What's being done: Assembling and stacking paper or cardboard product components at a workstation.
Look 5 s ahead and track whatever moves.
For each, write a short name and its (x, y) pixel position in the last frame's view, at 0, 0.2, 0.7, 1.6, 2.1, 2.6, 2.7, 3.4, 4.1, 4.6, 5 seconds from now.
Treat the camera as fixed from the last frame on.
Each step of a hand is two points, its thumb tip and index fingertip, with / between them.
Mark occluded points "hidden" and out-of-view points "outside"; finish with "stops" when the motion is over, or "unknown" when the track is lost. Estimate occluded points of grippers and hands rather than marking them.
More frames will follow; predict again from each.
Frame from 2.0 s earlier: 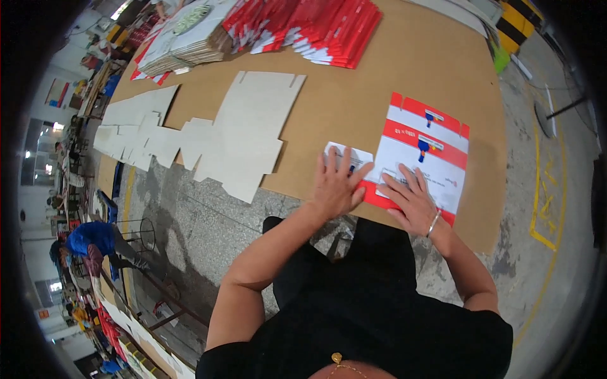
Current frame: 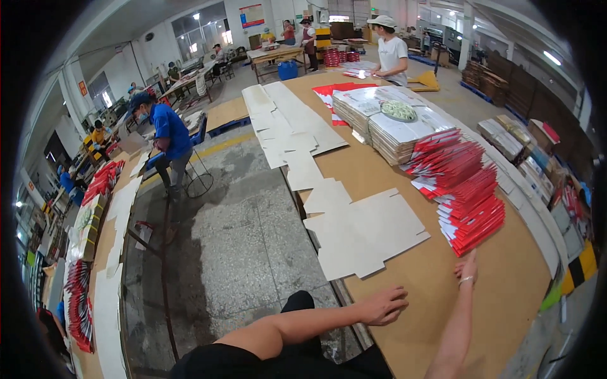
red and white printed carton blank: (360, 227) (360, 227) (399, 296) (410, 326) (414, 327) (411, 347) (414, 350) (419, 317) (430, 331) stops
left hand: (397, 313)/(406, 303) (397, 306)/(410, 288) (388, 337)/(409, 308) (395, 359)/(410, 355) (400, 338)/(417, 333) (393, 378)/(413, 375) outside/(417, 372) (355, 322)/(381, 304) (383, 322)/(390, 313) (371, 321)/(384, 314) (381, 284)/(377, 250)
right hand: (475, 249)/(458, 261) (450, 293)/(442, 295) (384, 367)/(390, 348) (418, 369)/(431, 359) (404, 368)/(409, 358) outside outside (394, 348)/(412, 326) (418, 365)/(431, 348) (404, 355)/(422, 342) (399, 359)/(420, 336)

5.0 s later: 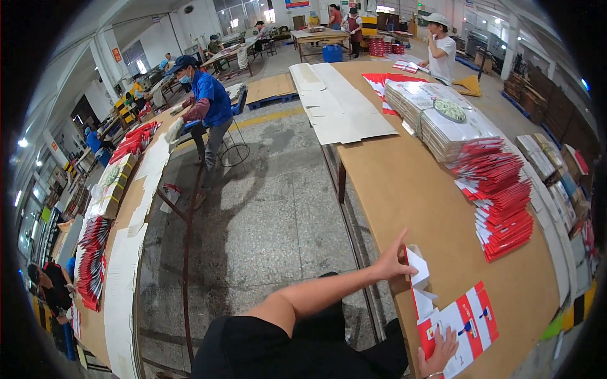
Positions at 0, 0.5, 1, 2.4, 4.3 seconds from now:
red and white printed carton blank: (453, 324) (460, 326) (456, 329) (472, 320) hidden
bunch of flat white carton blanks: (345, 112) (345, 112) (345, 112) (345, 112) (350, 128)
left hand: (416, 272)/(416, 237) (413, 311)/(437, 303) (414, 311)/(432, 303) (412, 264)/(419, 252) (320, 119)/(320, 124)
right hand: (419, 350)/(441, 329) (421, 343)/(424, 327) (414, 345)/(414, 331) (490, 356)/(501, 345) (392, 243)/(399, 219)

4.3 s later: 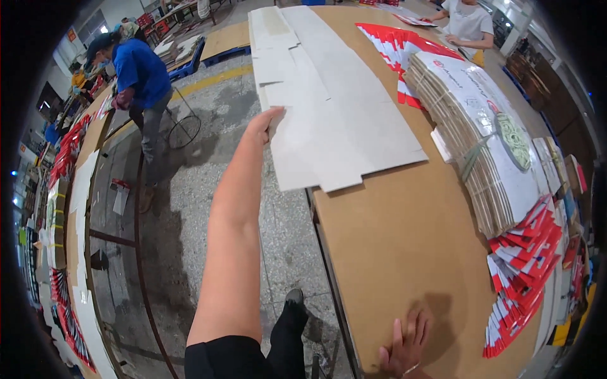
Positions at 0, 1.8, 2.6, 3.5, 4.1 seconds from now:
bunch of flat white carton blanks: (337, 123) (366, 273) (374, 299) (381, 298) (381, 298)
left hand: (286, 109)/(287, 114) (327, 325)/(324, 309) (309, 340)/(321, 325) outside outside

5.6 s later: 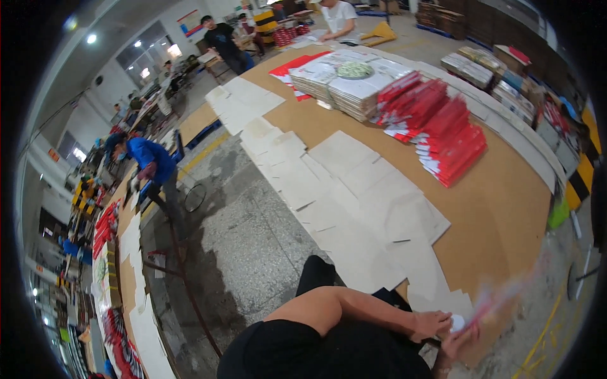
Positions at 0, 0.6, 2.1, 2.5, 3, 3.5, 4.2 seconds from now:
red and white printed carton blank: (455, 308) (472, 285) (481, 289) (481, 291) (482, 287) (479, 286) (464, 285)
left hand: (418, 340)/(446, 325) (400, 294)/(422, 283) (414, 286)/(437, 275) (420, 291)/(436, 278) (422, 293)/(440, 278) (425, 289)/(442, 278) (419, 311)/(432, 295)
right hand: (451, 331)/(464, 321) (432, 319)/(442, 301) (432, 316)/(432, 300) (426, 318)/(424, 306) (429, 316)/(428, 303) (429, 318)/(427, 306) (436, 316)/(442, 300)

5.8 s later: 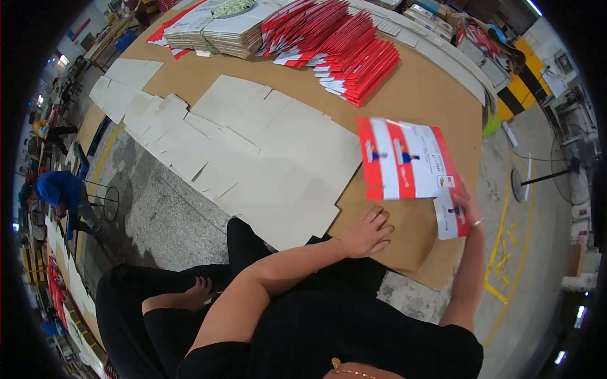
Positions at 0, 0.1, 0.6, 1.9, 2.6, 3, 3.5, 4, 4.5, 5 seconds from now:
red and white printed carton blank: (413, 166) (414, 156) (366, 94) (363, 88) hidden hidden hidden hidden hidden hidden
red and white printed carton blank: (299, 175) (299, 175) (299, 175) (275, 179) (331, 187) (391, 197) (409, 220) (413, 218) (421, 225) (409, 228)
left hand: (386, 245)/(391, 227) (389, 245)/(393, 228) (380, 245)/(385, 230) (400, 231)/(398, 218) (381, 244)/(379, 237) (366, 270)/(381, 256) (315, 248)/(346, 206) (331, 234)/(347, 224) (342, 251)/(361, 240) (363, 254)/(386, 244)
right hand: (456, 193)/(458, 174) (453, 175)/(456, 153) (375, 97)/(384, 93) (327, 232)/(297, 215) (392, 227)/(386, 214) (388, 257)/(389, 247) (383, 260)/(384, 250) (391, 256)/(407, 245) (370, 253)/(375, 247) (379, 272)/(381, 275)

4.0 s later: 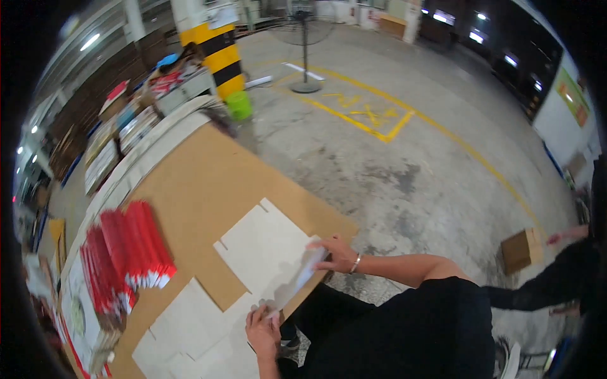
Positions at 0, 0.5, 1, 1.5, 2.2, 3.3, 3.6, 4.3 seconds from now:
red and white printed carton blank: (266, 265) (268, 263) (266, 281) (261, 282) (255, 274) (260, 272) (264, 267) (266, 260)
left hand: (280, 322)/(273, 307) (297, 316)/(291, 299) (306, 297)/(301, 276) (329, 297)/(308, 273) (276, 323)/(272, 309) (236, 316)/(208, 324) (258, 315)/(240, 304) (283, 305)/(267, 289)
right hand: (314, 273)/(308, 254) (304, 294)/(299, 289) (328, 286)/(332, 283) (315, 265)/(301, 254) (306, 284)/(287, 277) (314, 287)/(294, 276) (311, 286)/(290, 281) (308, 293)/(293, 297)

